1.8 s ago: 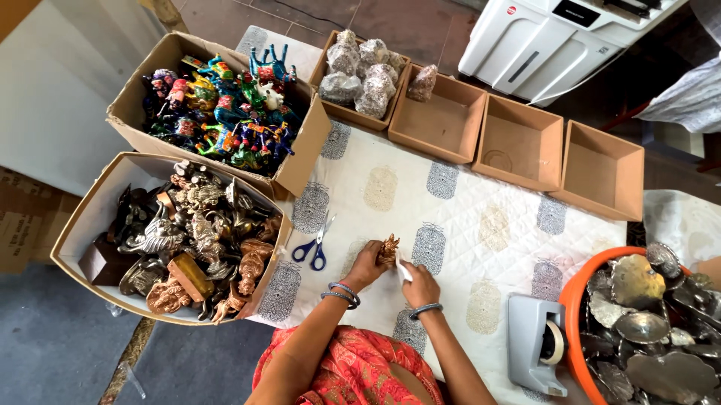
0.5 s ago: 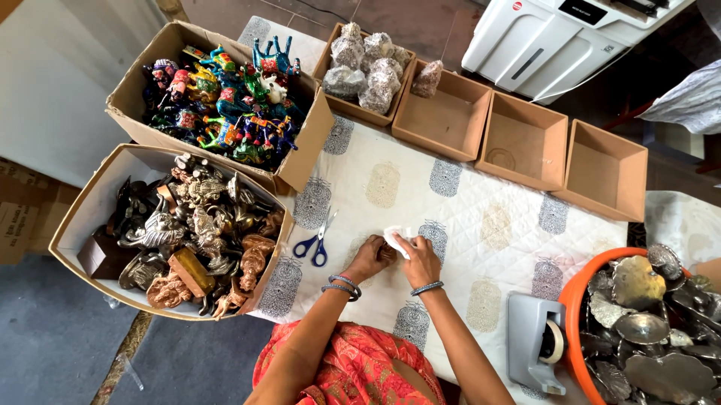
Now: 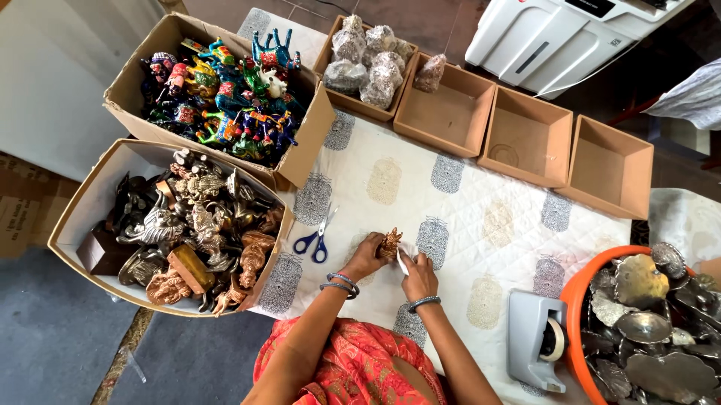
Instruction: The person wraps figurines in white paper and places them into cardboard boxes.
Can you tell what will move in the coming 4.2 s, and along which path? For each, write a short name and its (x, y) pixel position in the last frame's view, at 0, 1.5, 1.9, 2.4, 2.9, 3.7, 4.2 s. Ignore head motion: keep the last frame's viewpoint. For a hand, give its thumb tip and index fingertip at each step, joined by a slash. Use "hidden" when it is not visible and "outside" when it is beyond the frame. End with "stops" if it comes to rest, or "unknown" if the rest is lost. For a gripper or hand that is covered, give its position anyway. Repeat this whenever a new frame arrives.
small copper figurine: (390, 244) (389, 245) (387, 244) (399, 249) (400, 266) (401, 258) (398, 255)
white wiping cloth: (403, 259) (402, 256) (400, 273) (418, 245) (410, 258) stops
left hand: (389, 261)/(387, 240) (390, 262)/(386, 238) (389, 260)/(385, 238) (397, 255)/(393, 247) (394, 273)/(398, 255) (401, 265)/(403, 245) (392, 262)/(401, 245)
right hand: (413, 274)/(400, 250) (406, 267)/(401, 248) (409, 287)/(399, 267) (420, 254)/(425, 234) (417, 272)/(407, 249) (425, 279)/(413, 256) (426, 278)/(412, 255)

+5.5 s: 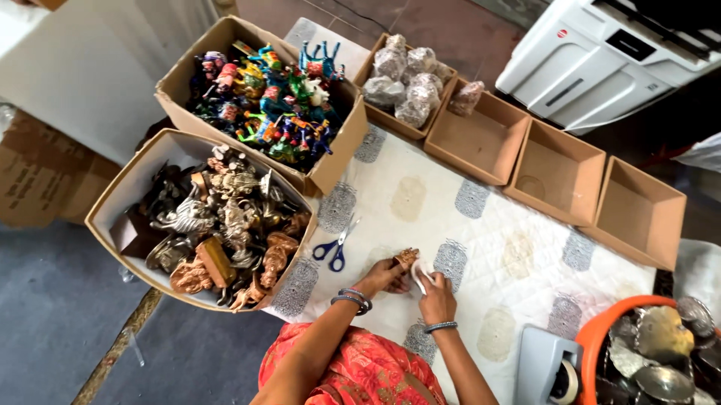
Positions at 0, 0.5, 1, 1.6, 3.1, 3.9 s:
white wiping cloth: (420, 276) (413, 254) (408, 258) (407, 260) (423, 260) (424, 270)
right hand: (430, 292)/(417, 266) (424, 271)/(415, 247) (415, 280)/(408, 252) (416, 284)/(404, 256) (427, 276)/(421, 249) (431, 285)/(421, 264)

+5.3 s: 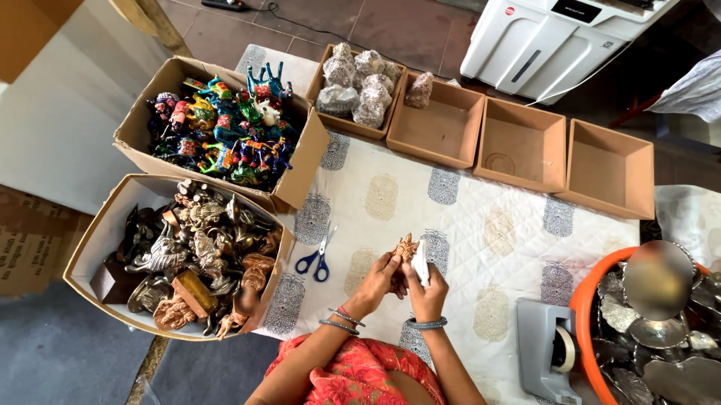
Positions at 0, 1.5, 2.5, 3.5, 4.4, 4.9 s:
small copper figurine: (404, 251) (412, 284) (411, 270) (406, 253) (408, 255) (399, 256)
white wiping cloth: (420, 262) (434, 272) (423, 261) (439, 255) (446, 256) (421, 284)
left hand: (396, 255)/(403, 255) (405, 268)/(410, 289) (409, 263)/(415, 273) (391, 249)/(408, 263) (401, 258)/(410, 264) (391, 258)/(404, 262)
right hand: (407, 267)/(412, 269) (432, 268)/(423, 252) (428, 268)/(418, 245) (432, 260)/(428, 243) (442, 262)/(439, 244) (424, 285)/(417, 264)

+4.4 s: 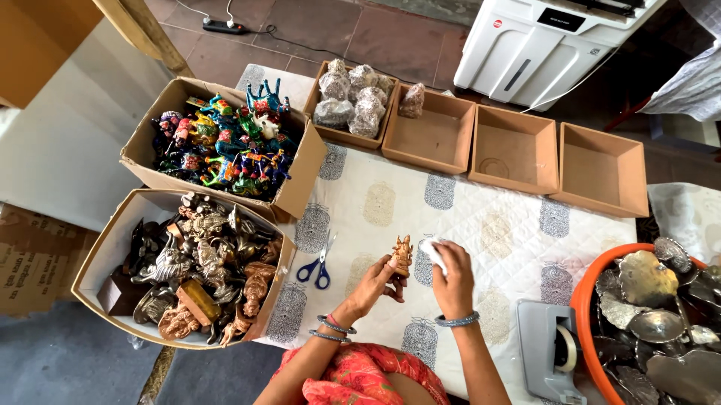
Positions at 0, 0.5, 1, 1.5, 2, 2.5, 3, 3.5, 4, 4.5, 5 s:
small copper figurine: (401, 256) (393, 258) (402, 261) (383, 246) (390, 243) stops
white wiping cloth: (433, 252) (414, 279) (410, 288) (427, 309) (374, 271) (321, 245) (309, 245) stops
left hand: (394, 260)/(404, 267) (385, 260)/(398, 265) (398, 268)/(396, 269) (395, 258)/(375, 253) (379, 288)/(372, 276) (378, 315)/(383, 303) (401, 304)/(396, 280) (377, 265)/(384, 246) (369, 267)/(373, 250) (374, 268)/(379, 253) (414, 293)/(416, 285)
right hand: (435, 263)/(432, 246) (418, 286)/(411, 266) (411, 287)/(408, 277) (430, 303)/(429, 289) (374, 266)/(375, 252) (323, 279)/(322, 249) (452, 377)/(453, 371) outside outside outside outside

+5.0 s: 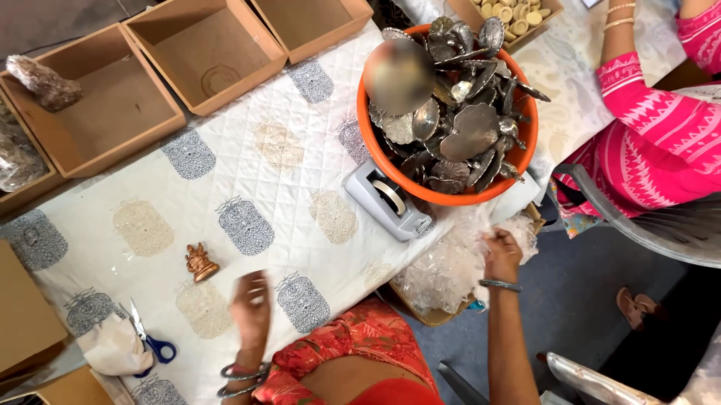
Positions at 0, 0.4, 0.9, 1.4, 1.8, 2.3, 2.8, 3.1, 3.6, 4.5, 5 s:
clear bubble wrap piece: (479, 239) (410, 264) (396, 270) (338, 261) (287, 291) (289, 300) (258, 299) (245, 294) (232, 305) (219, 280) (213, 272)
left hand: (265, 284)/(261, 275) (389, 277)/(377, 261) (366, 263)/(371, 264) (300, 267)/(307, 264) (261, 281)/(271, 278) (189, 325)/(207, 307) (213, 294)/(220, 287) (227, 289)/(226, 279) (211, 286)/(210, 280) (172, 282)/(176, 273) (194, 290)/(183, 274)
right hand: (484, 238)/(491, 229) (387, 284)/(389, 279) (431, 266)/(434, 249) (435, 257)/(438, 255) (304, 296)/(292, 276) (280, 268)/(279, 274) (277, 292)/(267, 277) (243, 291)/(233, 270) (224, 297)/(218, 279) (234, 243)/(229, 241) (218, 250)/(195, 232)

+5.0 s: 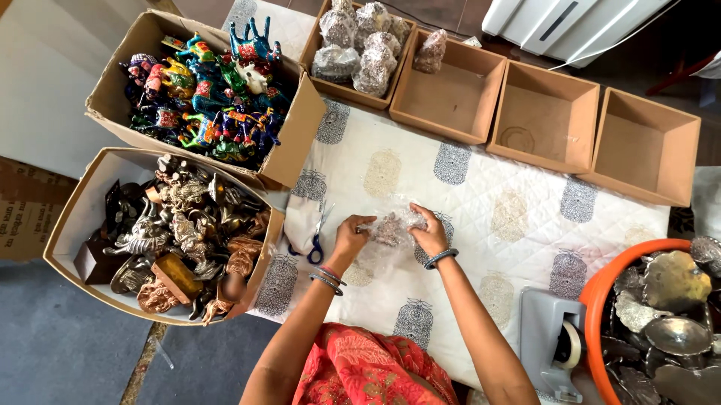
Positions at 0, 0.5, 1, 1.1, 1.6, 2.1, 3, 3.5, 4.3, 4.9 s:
small copper figurine: (389, 230) (389, 230) (389, 230) (390, 227) (402, 227) (404, 235) (395, 244) (403, 260) (402, 247) (418, 259)
clear bubble wrap piece: (391, 236) (390, 232) (392, 234) (392, 234) (398, 235) (404, 240) (400, 252) (407, 266) (404, 247) (423, 256)
left hand: (369, 233)/(374, 217) (371, 232)/(369, 219) (381, 235)/(379, 240) (384, 234)/(382, 241) (384, 244)/(382, 231) (391, 247)/(385, 235) (395, 255)/(388, 244) (405, 271)/(396, 235) (400, 257)/(392, 240) (407, 256)/(407, 248)
right hand: (410, 228)/(411, 204) (408, 232)/(408, 208) (405, 236)/(405, 209) (405, 236)/(403, 209) (409, 233)/(412, 215) (407, 235)/(414, 223) (456, 243)/(460, 234) (413, 244)/(404, 236) (418, 258)/(391, 255) (428, 255)/(421, 248)

